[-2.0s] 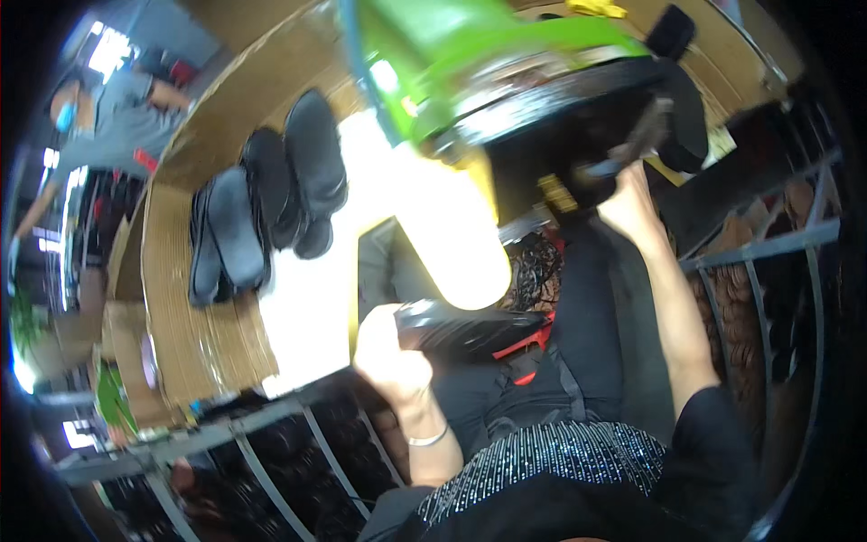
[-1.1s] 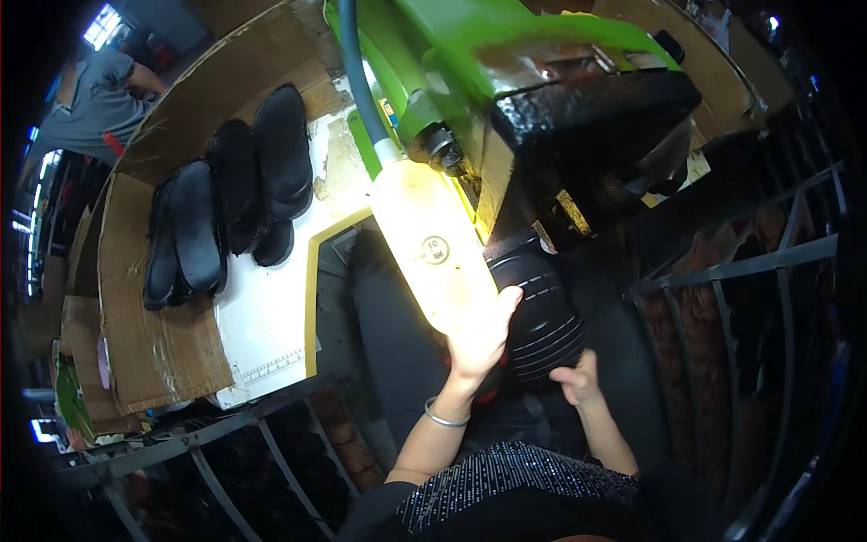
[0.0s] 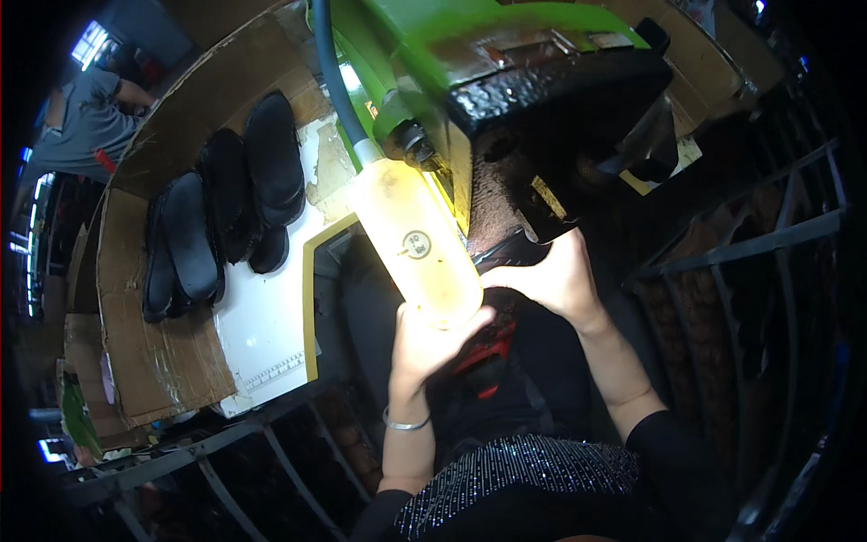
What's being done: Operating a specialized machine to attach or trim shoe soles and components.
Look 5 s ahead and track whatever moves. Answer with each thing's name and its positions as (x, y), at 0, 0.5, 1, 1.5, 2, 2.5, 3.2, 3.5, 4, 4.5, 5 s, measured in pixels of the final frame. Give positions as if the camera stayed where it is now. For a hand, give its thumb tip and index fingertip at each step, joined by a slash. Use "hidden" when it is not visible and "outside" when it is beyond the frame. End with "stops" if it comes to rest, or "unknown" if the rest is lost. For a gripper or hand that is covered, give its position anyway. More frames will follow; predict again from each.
black shoe sole: (477, 287) (508, 308) (557, 260) (553, 251) (527, 265) (461, 291) (575, 263) (501, 281) (494, 286) (703, 266) (666, 132)
black shoe sole: (272, 156) (272, 156) (272, 156) (272, 156) (272, 156) (272, 156) (272, 156) (272, 156) (272, 156) (272, 156) (380, 253)
left hand: (481, 314)/(470, 289) (498, 316)/(483, 292) (496, 278)/(483, 263) (511, 269)/(490, 257) (435, 287)/(419, 269) (365, 337)/(351, 328) (401, 273)/(391, 259) (506, 295)/(489, 278) (460, 291)/(455, 289) (308, 206)/(277, 177) (260, 219)/(241, 208)
right hand: (486, 268)/(522, 198) (548, 372)/(540, 355) (640, 219)/(634, 208) (617, 220)/(613, 204) (616, 181)/(612, 164) (497, 268)/(526, 226) (626, 291)/(649, 258) (521, 277)/(533, 246) (496, 269)/(529, 239) (753, 294)/(762, 271) (670, 177)/(674, 161)

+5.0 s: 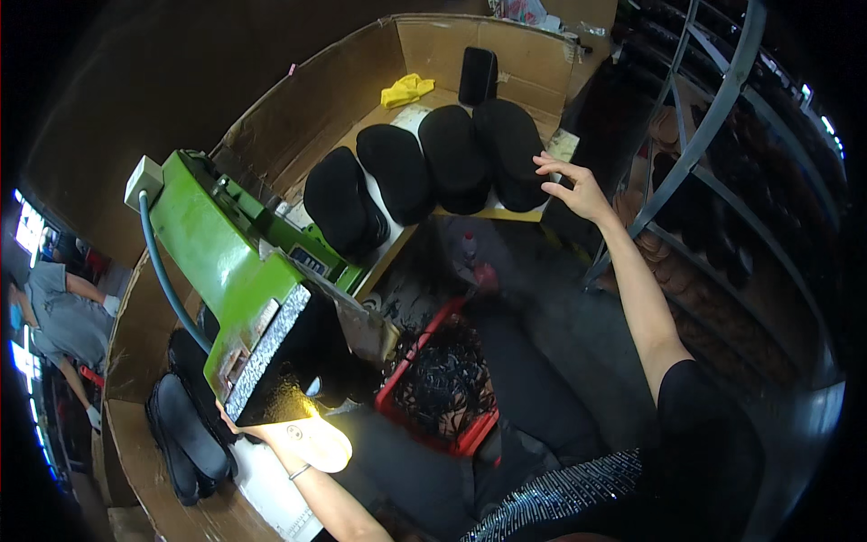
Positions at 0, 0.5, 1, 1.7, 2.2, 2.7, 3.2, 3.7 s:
black shoe sole: (313, 395) (438, 432) (457, 378) (471, 342) (409, 383) (404, 384) (371, 419) (419, 393)
left hand: (237, 403)/(218, 400) (408, 427)/(352, 434) (433, 365)/(428, 372) (422, 385)/(399, 380) (359, 430)/(341, 419) (394, 437)/(372, 435) (333, 439)/(315, 427) (447, 435)/(432, 410)
right hand: (546, 187)/(541, 171) (500, 438)/(474, 414) (505, 427)/(497, 411) (545, 254)/(541, 221) (458, 291)/(452, 251) (461, 282)/(457, 246) (441, 323)/(436, 285) (413, 381)/(413, 343)

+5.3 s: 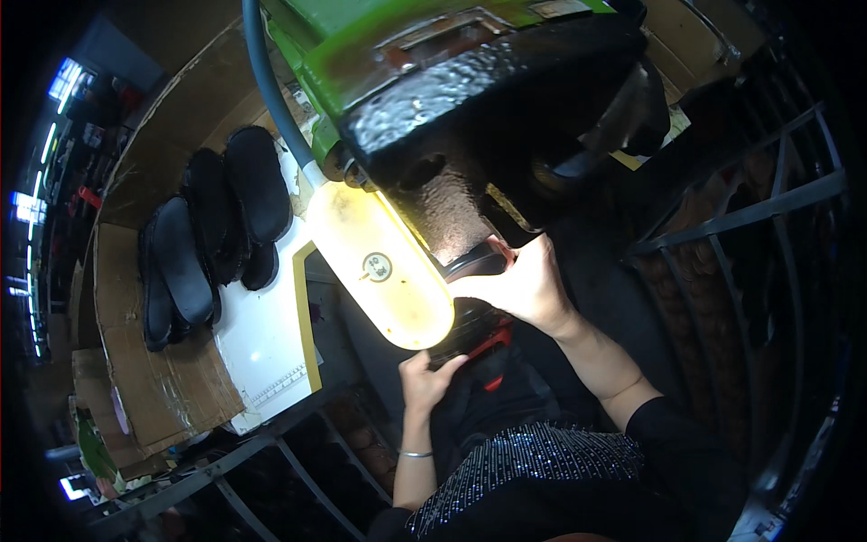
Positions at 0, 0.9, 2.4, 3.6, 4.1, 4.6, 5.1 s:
black shoe sole: (467, 301) (651, 97) stops
black shoe sole: (257, 183) (261, 182) (539, 290) (527, 306) (513, 317) (515, 312) (523, 291)
left hand: (461, 358)/(448, 347) (300, 250)/(289, 222) (516, 262)/(506, 252) (517, 268)/(506, 267) (473, 293)/(476, 285) (489, 267)/(484, 266) (499, 268)/(491, 256)
right hand: (448, 286)/(486, 220) (590, 155)/(594, 133) (569, 342)/(565, 316) (525, 366)/(521, 346) (539, 377)/(535, 362) (527, 377)/(524, 360) (541, 345)/(540, 324)

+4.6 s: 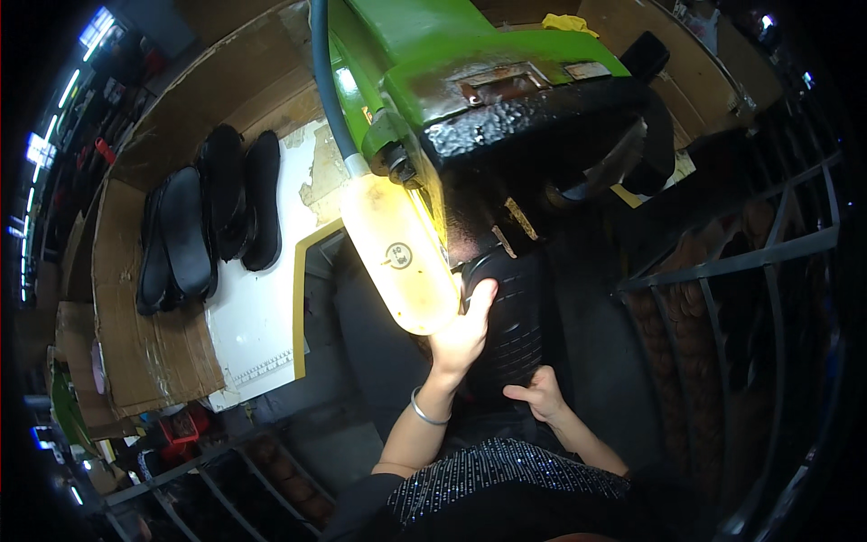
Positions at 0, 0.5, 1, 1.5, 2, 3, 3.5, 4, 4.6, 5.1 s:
black shoe sole: (504, 322) (517, 303) (546, 296) (492, 283) (468, 308) (501, 279) (428, 306) (565, 286) (568, 298) (480, 292)
left hand: (485, 278)/(480, 277) (493, 281)/(487, 269) (482, 294)/(470, 275) (400, 317)/(386, 296) (467, 332)/(457, 307) (449, 305)/(421, 279) (367, 357)/(358, 342) (404, 290)/(390, 268) (450, 325)/(431, 283) (459, 288)/(450, 282)
right hand: (506, 391)/(506, 374) (523, 362)/(525, 342) (601, 326)/(609, 296) (572, 244)/(579, 216) (473, 286)/(497, 218) (597, 191)/(597, 175) (473, 284)/(498, 259) (590, 291)/(614, 275) (592, 319)/(622, 288) (496, 280)/(517, 254)

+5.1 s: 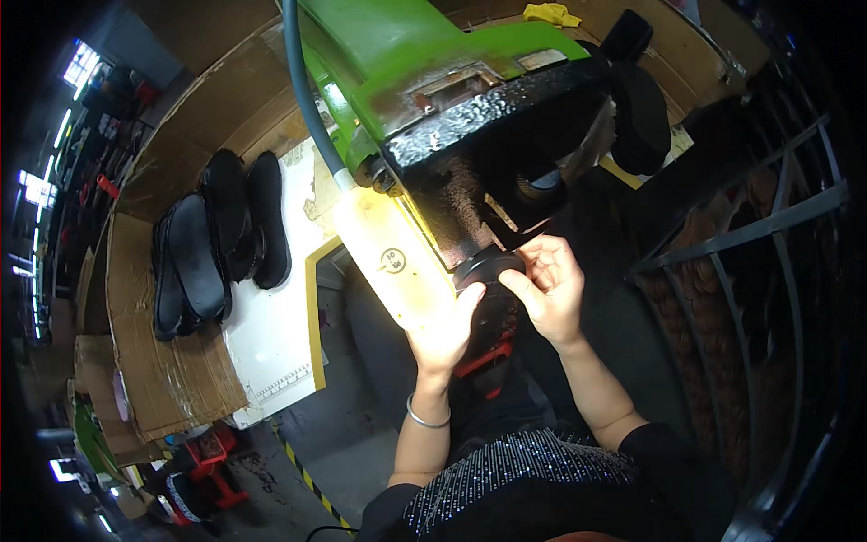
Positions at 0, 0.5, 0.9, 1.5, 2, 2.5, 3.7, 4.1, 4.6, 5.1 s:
black shoe sole: (488, 287) (631, 274) (661, 113) stops
black shoe sole: (226, 206) (226, 206) (225, 194) (465, 335) (518, 292) (552, 277) (492, 300) (536, 269) (423, 302) (482, 295)
left hand: (467, 285)/(456, 280) (310, 245)/(269, 233) (243, 236)/(227, 230) (447, 331)/(389, 319) (500, 268)/(485, 271) (482, 286)/(461, 268) (475, 308)/(454, 290) (478, 291)/(455, 263) (339, 336)/(327, 320) (473, 344)/(462, 336)
right hand: (501, 273)/(519, 246) (706, 301)/(710, 261) (671, 156)/(672, 141) (502, 345)/(501, 294) (510, 368)/(505, 338) (607, 294)/(616, 260) (530, 357)/(522, 338) (619, 216)/(617, 197) (495, 276)/(505, 251) (481, 284)/(512, 245)

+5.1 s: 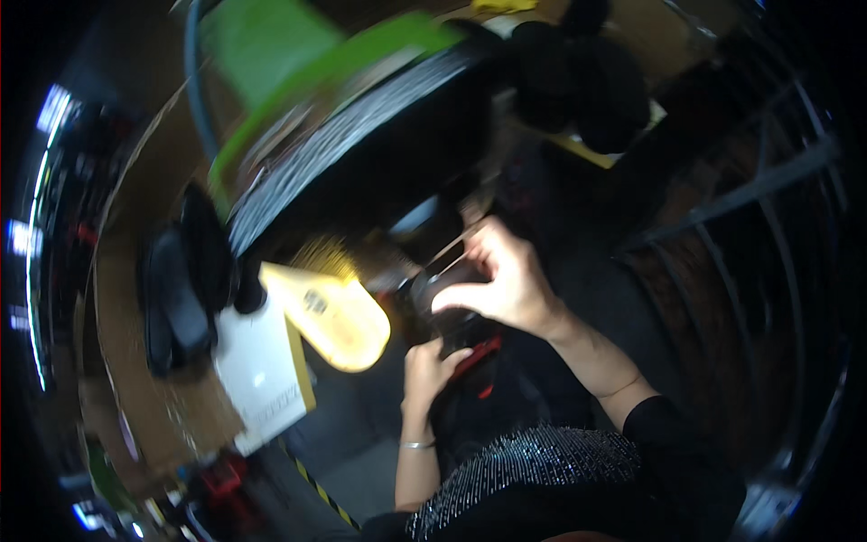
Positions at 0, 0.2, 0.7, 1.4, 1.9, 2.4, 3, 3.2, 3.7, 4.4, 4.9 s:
black shoe sole: (444, 312) (537, 291) (635, 56) hidden hidden hidden hidden hidden hidden hidden hidden
black shoe sole: (206, 244) (202, 242) (196, 240) (173, 434) (452, 351) (507, 300) (395, 313) (361, 339) (435, 299) (479, 324) (455, 304)
left hand: (454, 354)/(442, 347) (354, 312)/(338, 296) (212, 294)/(205, 293) (252, 421)/(237, 444) (438, 331)/(424, 326) (439, 306)/(423, 297) (350, 332)/(334, 316) (327, 357)/(314, 341) (451, 292)/(436, 281) (445, 307)/(429, 296) (400, 337)/(374, 315)
right hand: (442, 301)/(468, 257) (551, 307)/(577, 266) (648, 93)/(659, 83) (495, 307)/(489, 261) (504, 365)/(500, 352) (593, 295)/(600, 262) (514, 217)/(515, 178) (463, 273)/(468, 225) (469, 304)/(473, 259) (534, 362)/(525, 343) (552, 230)/(545, 212)

